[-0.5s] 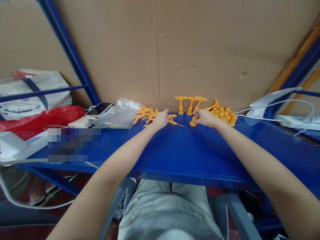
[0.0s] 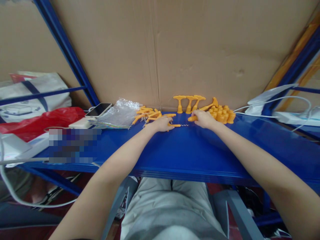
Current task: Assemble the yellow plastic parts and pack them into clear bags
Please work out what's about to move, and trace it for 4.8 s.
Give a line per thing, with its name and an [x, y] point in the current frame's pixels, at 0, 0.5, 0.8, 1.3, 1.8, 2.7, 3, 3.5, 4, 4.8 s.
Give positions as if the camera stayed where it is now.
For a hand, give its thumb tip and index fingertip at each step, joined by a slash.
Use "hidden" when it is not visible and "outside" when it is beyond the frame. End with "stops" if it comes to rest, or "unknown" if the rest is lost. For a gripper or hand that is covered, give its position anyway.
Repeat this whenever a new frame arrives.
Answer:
yellow T-handle corkscrew: [174, 125] [174, 124] [174, 124] [173, 117] [173, 117] [172, 116] stops
yellow plastic sleeve: [193, 119] [194, 121] [192, 121] [188, 117] [189, 117] [186, 116] stops
left hand: [173, 126]/[171, 125] [174, 124]/[170, 127] [174, 124]/[170, 127] [172, 118]/[173, 116] [172, 119]/[174, 117] [173, 117]/[171, 115] [173, 117]/[171, 115] stops
right hand: [196, 120]/[192, 118] [196, 123]/[193, 121] [194, 124]/[190, 122] [188, 120]/[183, 116] [186, 119]/[183, 115] [187, 119]/[187, 114] [187, 111]/[187, 114] [187, 111]/[189, 117] [186, 112]/[187, 114] [187, 107]/[190, 119]

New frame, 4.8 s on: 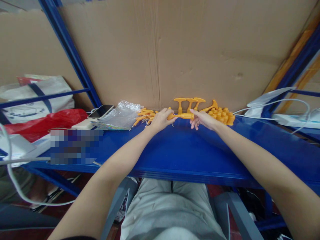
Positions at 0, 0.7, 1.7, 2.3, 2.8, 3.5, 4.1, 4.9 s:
yellow T-handle corkscrew: [173, 116] [173, 117] [173, 117] [175, 120] [175, 120] [177, 122] [183, 104] [175, 101]
yellow plastic sleeve: [187, 116] [186, 116] [187, 118] [187, 120] [188, 121] [187, 123] [189, 116] [176, 112]
left hand: [175, 118]/[173, 115] [174, 118]/[172, 115] [175, 119]/[173, 116] [177, 121]/[175, 117] [178, 122]/[176, 119] [179, 123]/[179, 119] [168, 123]/[172, 120] [170, 125]/[171, 127]
right hand: [188, 109]/[190, 121] [187, 112]/[188, 120] [184, 120]/[182, 115] [182, 121]/[181, 116] [183, 124]/[184, 120] [181, 123]/[181, 124] [183, 109]/[185, 110] [174, 106]/[176, 106]

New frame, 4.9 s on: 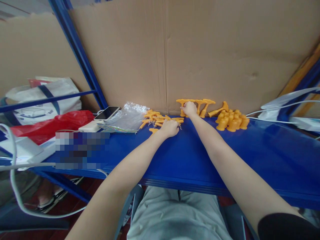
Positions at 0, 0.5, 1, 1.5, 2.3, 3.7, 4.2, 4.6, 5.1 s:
yellow T-handle corkscrew: [182, 103] [181, 102] [184, 102] [182, 102] [169, 114] stops
yellow plastic sleeve: hidden hidden hidden hidden hidden [220, 123] [212, 123] [201, 121] [200, 119]
left hand: [177, 127]/[177, 129] [178, 127]/[178, 128] [177, 126]/[178, 129] [177, 126]/[178, 129] [177, 127]/[178, 128] [179, 121]/[180, 119] stops
right hand: [181, 107]/[182, 108] [181, 106]/[182, 106] [181, 107]/[184, 107] [181, 107]/[181, 109] [178, 113]/[180, 111] [216, 118]/[220, 120] [207, 122]/[211, 118] [198, 123]/[198, 119] [198, 122]/[198, 118]

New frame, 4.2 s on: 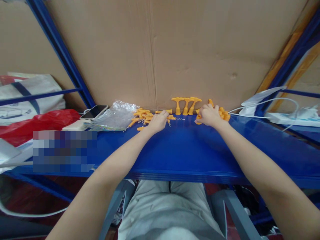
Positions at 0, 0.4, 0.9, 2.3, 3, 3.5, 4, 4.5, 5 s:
yellow plastic sleeve: [199, 120] [189, 118] [188, 116] [183, 116] stops
right hand: [195, 119]/[199, 115] [186, 120]/[186, 116] [186, 119]/[187, 116] [185, 119]/[183, 111] [184, 109]/[185, 120] [184, 107]/[187, 120] [185, 119]/[186, 114] [184, 111]/[187, 118] [183, 111]/[187, 120]

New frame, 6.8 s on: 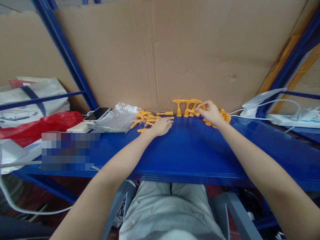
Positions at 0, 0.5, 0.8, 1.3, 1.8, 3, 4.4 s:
yellow T-handle corkscrew: [191, 111] [196, 118] [199, 117] [201, 117] [201, 117] hidden hidden
yellow plastic sleeve: [201, 109] [204, 120] [208, 118] [208, 118] [209, 117] hidden hidden
yellow T-handle corkscrew: [168, 119] [168, 119] [168, 119] [171, 119] [171, 120] [172, 125] [172, 119]
yellow plastic sleeve: hidden hidden hidden hidden hidden [194, 121] [186, 120]
left hand: [170, 124]/[173, 123] [169, 126]/[171, 127] [170, 127]/[172, 128] [170, 127]/[172, 130] [169, 126]/[173, 129] [168, 127]/[171, 124] [168, 121]/[170, 117]
right hand: [194, 108]/[199, 106] [197, 126]/[196, 122] [201, 125]/[202, 120] [206, 124]/[207, 118] unknown

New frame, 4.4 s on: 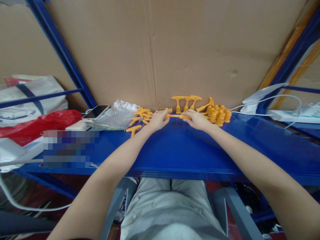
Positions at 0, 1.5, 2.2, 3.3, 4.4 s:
yellow T-handle corkscrew: [171, 116] [170, 116] [169, 116] [170, 115] [197, 115]
yellow plastic sleeve: [185, 117] [183, 115] [183, 116] [184, 115] [206, 116]
left hand: [168, 118]/[169, 114] [171, 117]/[168, 113] [172, 117]/[168, 113] [172, 116]/[168, 112] [168, 119]/[168, 121]
right hand: [184, 119]/[180, 115] [185, 109]/[188, 116] [183, 109]/[188, 118] [185, 106]/[187, 116] [199, 111]/[204, 111]

